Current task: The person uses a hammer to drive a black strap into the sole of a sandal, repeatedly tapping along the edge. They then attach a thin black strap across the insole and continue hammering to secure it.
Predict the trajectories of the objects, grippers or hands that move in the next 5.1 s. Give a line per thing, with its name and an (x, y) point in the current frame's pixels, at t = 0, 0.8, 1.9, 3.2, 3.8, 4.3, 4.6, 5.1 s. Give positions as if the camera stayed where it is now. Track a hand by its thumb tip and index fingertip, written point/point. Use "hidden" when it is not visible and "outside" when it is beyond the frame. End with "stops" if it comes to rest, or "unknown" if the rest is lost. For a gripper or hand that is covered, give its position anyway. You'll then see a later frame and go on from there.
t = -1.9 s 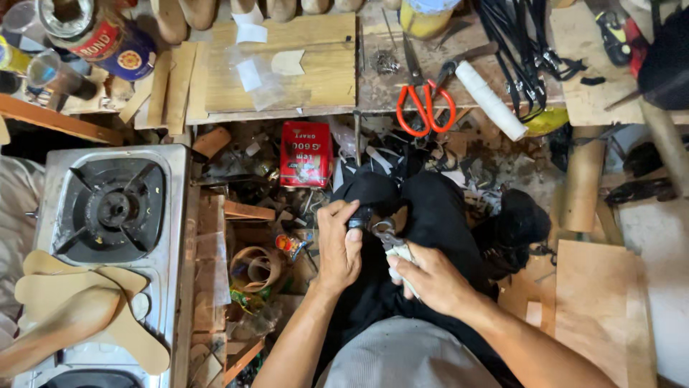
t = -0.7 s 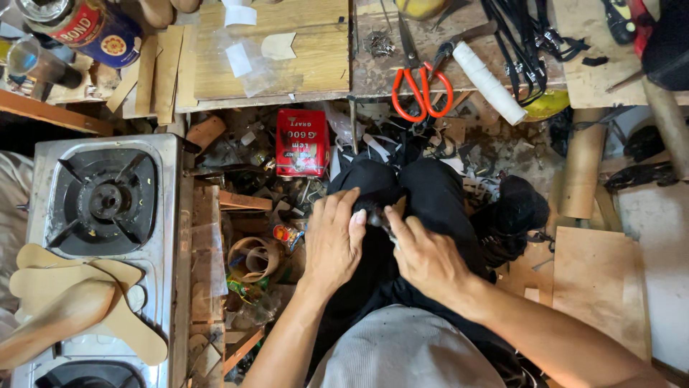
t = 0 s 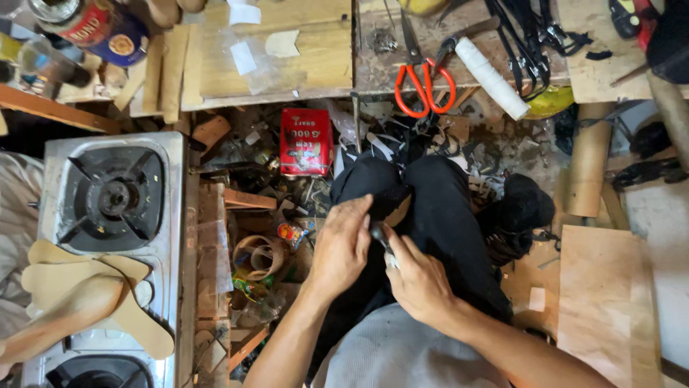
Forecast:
black mesh shoe on a wooden last: (379, 214) (379, 210) (411, 199) stops
pliers with white wrapped handles: (386, 248) (386, 256) (458, 309) stops
hammer with white wrapped handle: (483, 69) (483, 69) (483, 69) (480, 68) (482, 260) (409, 235) (463, 271) (416, 220)
left hand: (364, 220)/(368, 198) (359, 232)/(365, 208) (356, 198)/(366, 183) (377, 221)/(370, 190) (383, 224)/(366, 181) stops
right hand: (390, 259)/(388, 226) (389, 269)/(388, 272) (373, 210)/(370, 200) (478, 84)/(488, 54) (422, 251)/(424, 227) (400, 238)/(398, 211) (410, 252)/(410, 240) (414, 236)/(417, 220)

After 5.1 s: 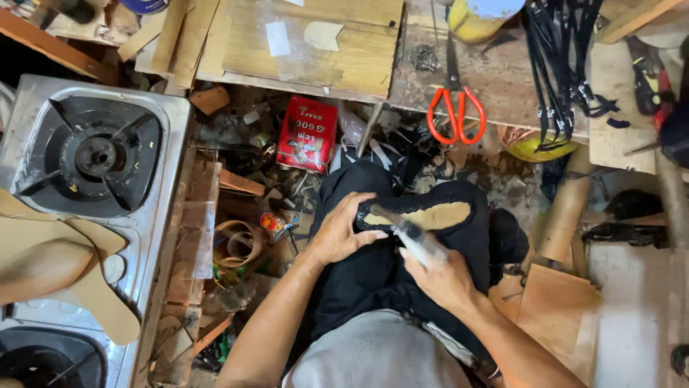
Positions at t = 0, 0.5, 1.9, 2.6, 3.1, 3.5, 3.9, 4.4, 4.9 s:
black mesh shoe on a wooden last: (419, 216) (416, 214) (424, 219) (424, 211) (423, 210) (422, 222) (431, 211) (410, 204) (410, 204)
pliers with white wrapped handles: (448, 342) (448, 342) (448, 342) (448, 342) (448, 342) (440, 326) (434, 315) (441, 308) (435, 303)
hammer with white wrapped handle: (418, 241) (483, 240) (580, 274) (511, 213) (514, 99) (513, 107) stops
left hand: (381, 239)/(373, 195) (378, 236)/(389, 191) (396, 218)/(404, 194) (399, 227)/(405, 189) (398, 228)/(406, 184) (427, 252)/(449, 205) (429, 238)/(438, 191) (413, 232)/(409, 182) (412, 230)/(405, 184)
right hand: (412, 257)/(418, 241) (466, 263)/(476, 241) (526, 266)/(539, 248) (491, 231)/(494, 230) (499, 134)/(515, 99) (421, 327)/(426, 302) (441, 328)/(433, 301) (442, 324)/(433, 287) (438, 318)/(444, 305)

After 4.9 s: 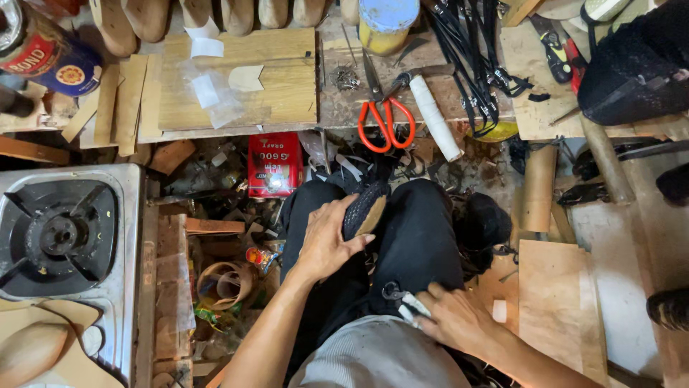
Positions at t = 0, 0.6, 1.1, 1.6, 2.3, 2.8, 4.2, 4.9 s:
black mesh shoe on a wooden last: (363, 216) (360, 215) (364, 239) (366, 241) (320, 230) (301, 242) (392, 260) (409, 275)
pliers with white wrapped handles: (410, 305) (435, 257) (399, 272) (407, 273) (373, 91) (342, 111) (354, 115) (354, 115)
left hand: (370, 240)/(355, 197) (367, 239)/(352, 195) (371, 262)/(365, 217) (374, 265)/(371, 218) (333, 224)/(314, 194) (298, 227)/(304, 208) (381, 258)/(385, 222) (395, 307)/(390, 255)
right hand: (420, 318)/(424, 304) (435, 282)/(444, 248) (412, 301)/(389, 266) (406, 279)/(397, 256) (382, 101)/(381, 75) (342, 120)/(352, 91) (477, 121)/(479, 111) (461, 45)/(472, 36)

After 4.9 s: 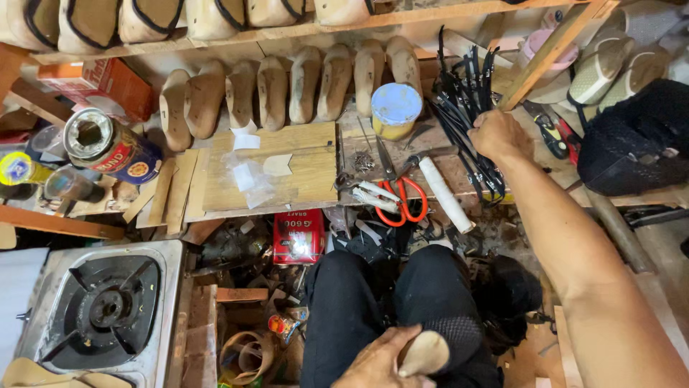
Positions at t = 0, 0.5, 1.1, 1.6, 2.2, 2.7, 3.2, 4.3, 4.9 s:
black mesh shoe on a wooden last: (433, 350) (451, 322) (457, 314) (459, 325) (460, 340) stops
thin black strap with buckle: hidden hidden (480, 118) (470, 140) (448, 276) (454, 293) (443, 300) (453, 305) (454, 325)
left hand: (421, 387)/(412, 328) (461, 361)/(427, 297) (477, 355)/(439, 295) (468, 363)/(441, 304) (417, 293)/(423, 295) (385, 304)/(393, 295) (407, 296)/(421, 292) (418, 293)/(428, 303) (431, 316)/(437, 322)
right hand: (463, 132)/(472, 124) (459, 129)/(465, 123) (470, 122)/(459, 121) (473, 127)/(476, 127) (475, 266)/(466, 254) (493, 294)/(489, 282) (493, 313)/(487, 295) (515, 316)/(498, 307) (504, 359)/(498, 356)

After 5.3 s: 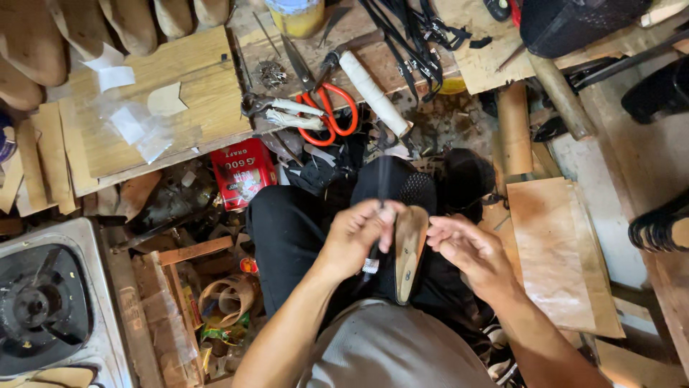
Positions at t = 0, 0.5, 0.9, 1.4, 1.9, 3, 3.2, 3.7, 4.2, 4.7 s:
black mesh shoe on a wooden last: (410, 239) (410, 239) (410, 239) (410, 239) (410, 239) (410, 239) (407, 242) (370, 248) (331, 266) (329, 268)
thin black strap with buckle: (379, 228) (433, 218) (427, 235) (417, 236) (416, 239) (413, 243) (408, 243) (366, 264) (347, 293) (346, 298)
left hand: (390, 211)/(403, 216) (340, 240)/(372, 220) (376, 225)/(383, 229) (385, 240)/(386, 245) (383, 244)/(384, 248) (384, 246)/(387, 249) (381, 243)/(382, 245) (352, 252)/(355, 251) (329, 255)/(349, 252) (328, 258)/(351, 259)
right hand: (441, 249)/(433, 227) (469, 222)/(468, 220) (463, 237)/(456, 239) (448, 254)/(441, 253) (448, 259)/(441, 257) (437, 263)/(434, 261) (428, 263)/(426, 261) (395, 272)/(395, 268) (380, 277)/(374, 276) (380, 286)/(377, 287)

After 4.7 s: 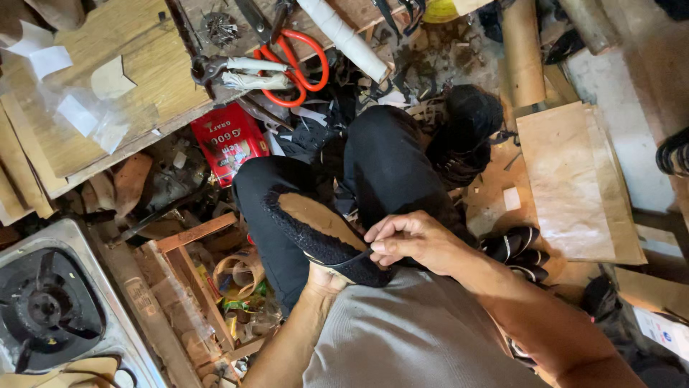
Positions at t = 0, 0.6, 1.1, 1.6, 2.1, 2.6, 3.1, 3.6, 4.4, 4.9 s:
black mesh shoe on a wooden last: (325, 235) (323, 235) (321, 236) (326, 230) (333, 230) (338, 218) (347, 175) (420, 158) (433, 190) (425, 191)
thin black strap with buckle: (349, 262) (347, 263) (347, 266) (345, 261) (347, 257) (347, 241) (353, 205) (417, 185) (369, 185) (407, 240)
left hand: (326, 223)/(351, 221) (327, 221)/(350, 219) (326, 222)/(352, 221) (326, 221)/(351, 221) (322, 220)/(354, 221) (332, 209)/(355, 203) (325, 194)/(331, 194) (384, 191)/(372, 187) (383, 250)/(371, 187) (372, 258)/(364, 194)
right hand: (380, 246)/(378, 247) (380, 254)/(374, 257) (375, 258)/(378, 264) (375, 249)/(380, 254) (380, 250)/(382, 249) (384, 231)/(382, 224) (372, 230)/(379, 184) (404, 213)/(405, 179) (393, 238)/(380, 203) (404, 228)/(392, 197)

